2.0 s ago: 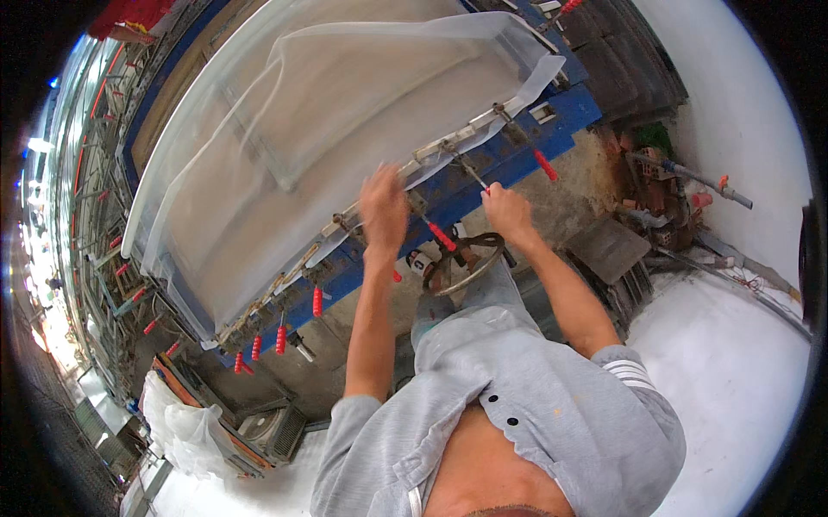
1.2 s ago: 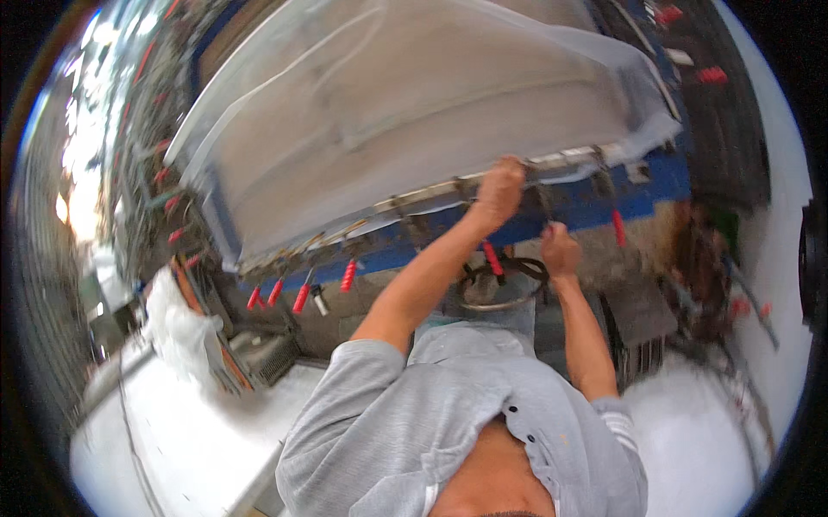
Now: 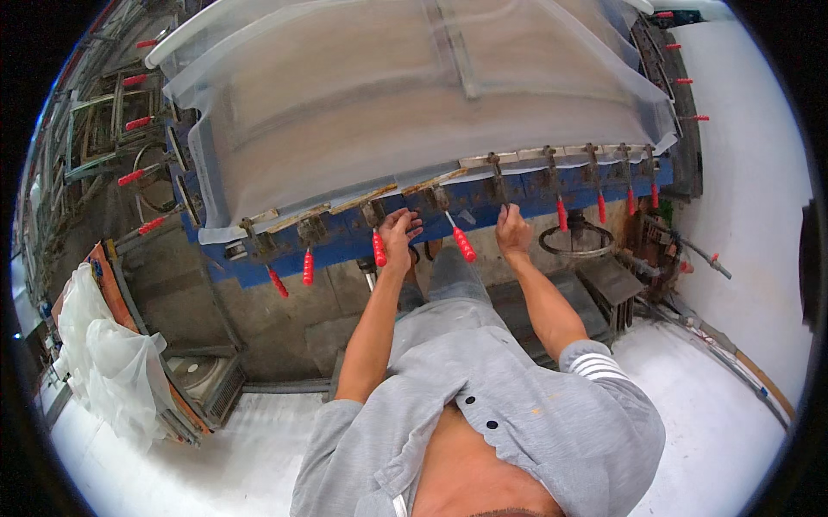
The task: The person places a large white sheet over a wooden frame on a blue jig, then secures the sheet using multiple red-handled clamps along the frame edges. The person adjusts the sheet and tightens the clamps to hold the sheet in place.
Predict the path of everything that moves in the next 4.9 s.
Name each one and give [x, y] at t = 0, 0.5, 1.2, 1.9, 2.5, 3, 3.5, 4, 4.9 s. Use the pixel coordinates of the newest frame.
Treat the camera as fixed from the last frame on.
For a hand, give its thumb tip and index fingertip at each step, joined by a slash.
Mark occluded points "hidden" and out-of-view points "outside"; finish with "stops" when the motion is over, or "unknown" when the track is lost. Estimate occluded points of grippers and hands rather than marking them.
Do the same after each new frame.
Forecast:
red-handled clamp: [455, 229] [438, 207] [443, 203] [435, 206] [414, 216] stops
red-handled clamp: [376, 235] [376, 235] [376, 235] [376, 235] [376, 235] [376, 235] [376, 235] [393, 210] [384, 228]
red-handled clamp: [309, 255] [309, 255] [309, 255] [309, 255] [309, 255] [309, 255] [309, 255] [309, 255] [303, 234]
left hand: [406, 215]/[409, 212] [332, 198]/[352, 202] [320, 211]/[333, 205] [328, 256]/[338, 259] [317, 213]/[320, 218] [311, 213]/[312, 223] [310, 216]/[315, 220] [308, 221]/[313, 224] [293, 232]/[293, 229]
right hand: [502, 206]/[507, 208] [448, 215]/[463, 220] [446, 229]/[460, 226] [444, 214]/[453, 211] [326, 182]/[346, 186] [301, 220]/[304, 202] [299, 227]/[300, 203] [396, 234]/[406, 240] [328, 257]/[338, 255]

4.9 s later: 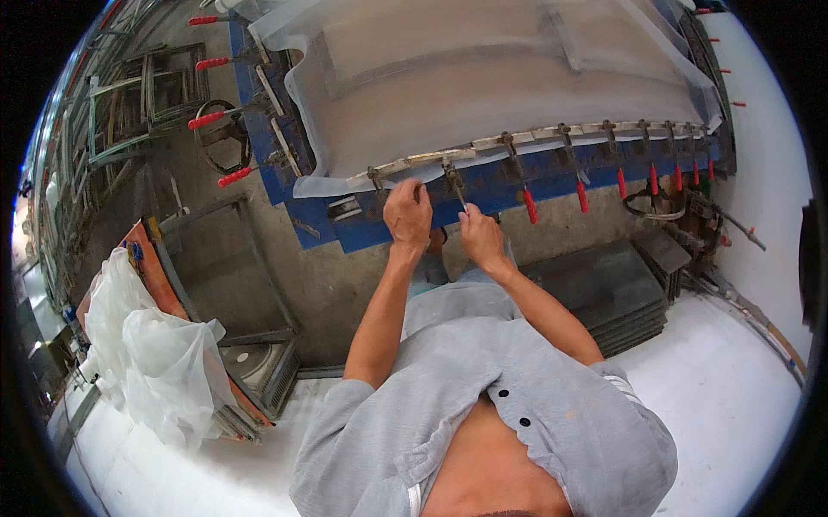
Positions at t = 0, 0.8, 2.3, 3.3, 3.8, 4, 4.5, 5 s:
white mesh sheet on a roll: [485, 71] [485, 71] [485, 71] [485, 71] [495, 13] [510, 22] [488, 17] [517, 5]
left hand: [425, 187]/[422, 185] [416, 163]/[428, 144] [421, 170]/[426, 146] [160, 201]/[161, 193] [129, 141]/[131, 143] [130, 78]/[133, 79] outside unknown
right hand: [462, 214]/[468, 213] [455, 213]/[461, 208] [457, 203]/[463, 205] [385, 42]/[400, 43] outside outside/[377, 13] outside outside

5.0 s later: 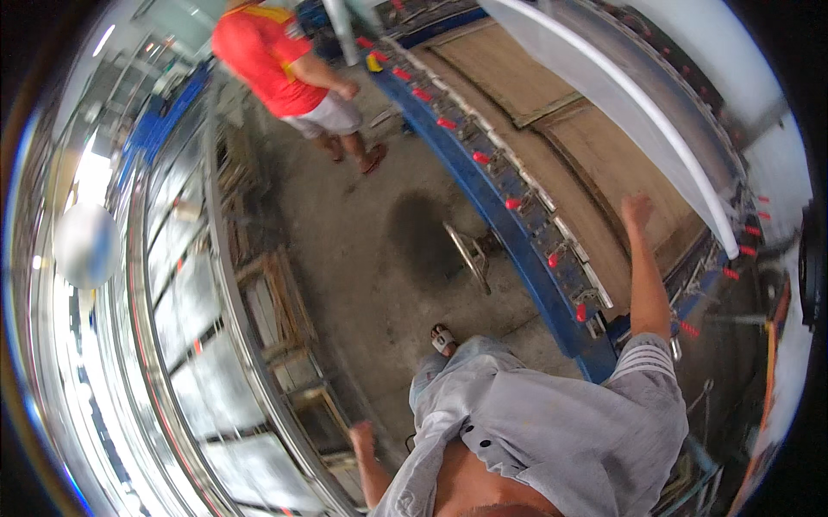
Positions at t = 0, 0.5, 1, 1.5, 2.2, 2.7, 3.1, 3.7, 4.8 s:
white mesh sheet on a roll: [634, 103] [634, 103] [634, 103] [599, 91] [576, 71] [471, 155] [494, 155] [527, 158] [592, 213]
left hand: [370, 424]/[371, 429] [339, 117]/[344, 118] [486, 16]/[488, 27] [526, 15]/[525, 24] [436, 12]/[459, 7] [333, 112]/[358, 111] [351, 118]/[363, 122] [394, 140]/[400, 130] [512, 315]/[516, 310]
right hand: [624, 194]/[640, 190] [609, 203]/[620, 207] [649, 146]/[642, 157] [660, 122]/[659, 133] [626, 162]/[636, 127] [464, 287]/[468, 257] [469, 287]/[474, 276] [487, 261]/[482, 265] [586, 353]/[588, 360]

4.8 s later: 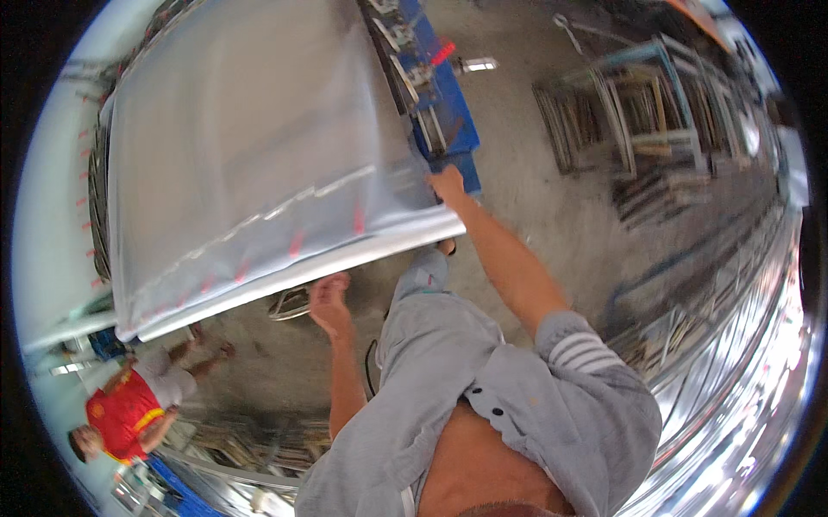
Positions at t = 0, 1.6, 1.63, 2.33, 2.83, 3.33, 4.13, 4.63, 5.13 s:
white mesh sheet on a roll: [259, 168] [304, 149] [304, 136] [324, 135] [331, 119] [331, 112] [329, 125] [341, 109] [323, 100]
small thin knife: hidden hidden hidden [446, 139] [440, 124] [440, 181] [422, 177] [450, 120] [434, 140]
left hand: [340, 279]/[337, 272] [419, 236]/[410, 228] [424, 235]/[416, 229] [419, 235]/[412, 233] [419, 232]/[411, 229] [423, 228]/[414, 226] [442, 221]/[433, 215] [439, 209]/[432, 205] [449, 200]/[453, 199]
right hand: [431, 177]/[443, 174] [388, 119]/[396, 126] [406, 116]/[416, 125] [444, 125]/[436, 116] [452, 119]/[454, 112] [445, 179]/[438, 181] [430, 163]/[425, 175] [457, 124]/[459, 126] [428, 162]/[424, 160]

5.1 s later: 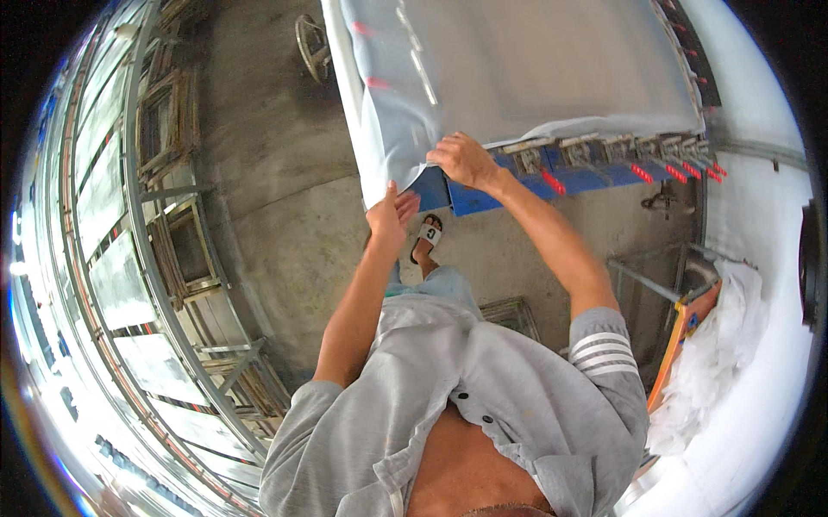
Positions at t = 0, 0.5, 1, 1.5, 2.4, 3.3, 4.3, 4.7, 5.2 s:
white mesh sheet on a roll: [511, 71] [492, 47] [449, 59] [449, 36] [466, 50] [502, 94] [497, 91] stops
small thin knife: [461, 174] [425, 139] [442, 71] [502, 115] [508, 100] hidden [472, 201] [460, 208] [448, 196]
left hand: [396, 183]/[398, 189] [417, 159]/[412, 156] [367, 169]/[339, 166] [372, 106]/[383, 96] [449, 133]/[481, 155] [420, 180]/[415, 176] [441, 187]/[435, 180] [441, 197]/[439, 194] [439, 204]/[439, 201]
right hand: [436, 162]/[439, 159] [430, 146]/[429, 142] [433, 91]/[443, 92] [492, 128]/[506, 132] [495, 110]/[497, 112] [475, 196]/[476, 208] [472, 202]/[469, 206] [468, 203]/[465, 209] [451, 191]/[451, 196]

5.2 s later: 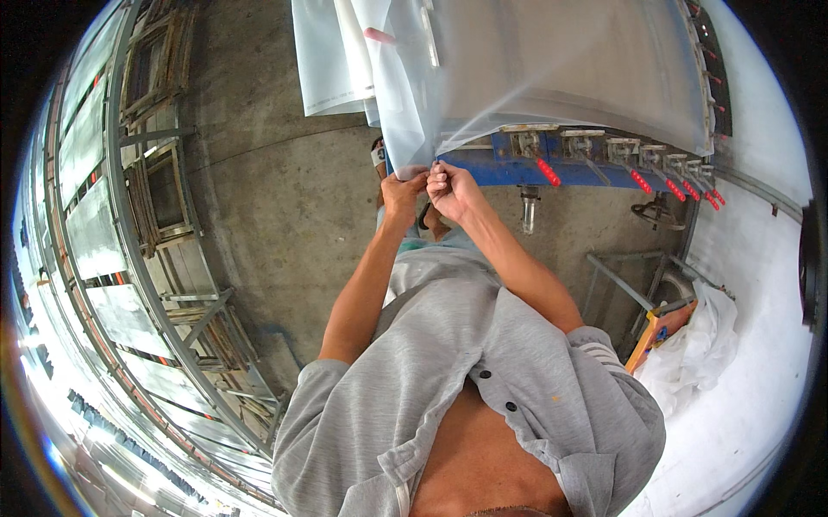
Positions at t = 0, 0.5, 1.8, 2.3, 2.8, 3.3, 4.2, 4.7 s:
white mesh sheet on a roll: [505, 67] [505, 69] [532, 56] [525, 58] [528, 53] [510, 5] [549, 8] [548, 51]
small thin knife: [437, 165] [437, 158] hidden hidden [445, 129] hidden hidden hidden
left hand: [427, 173]/[427, 169] [423, 174]/[423, 172] [379, 138]/[379, 138] [381, 149]/[381, 151] [426, 145]/[425, 134] [345, 177]/[348, 175] [302, 167]/[309, 166] [285, 162]/[288, 158]
right hand: [441, 161]/[441, 167] [444, 157]/[442, 160] [507, 127]/[495, 114] [448, 148]/[436, 140] [442, 138]/[439, 133] outside [476, 48]/[476, 43] [432, 166]/[443, 172]

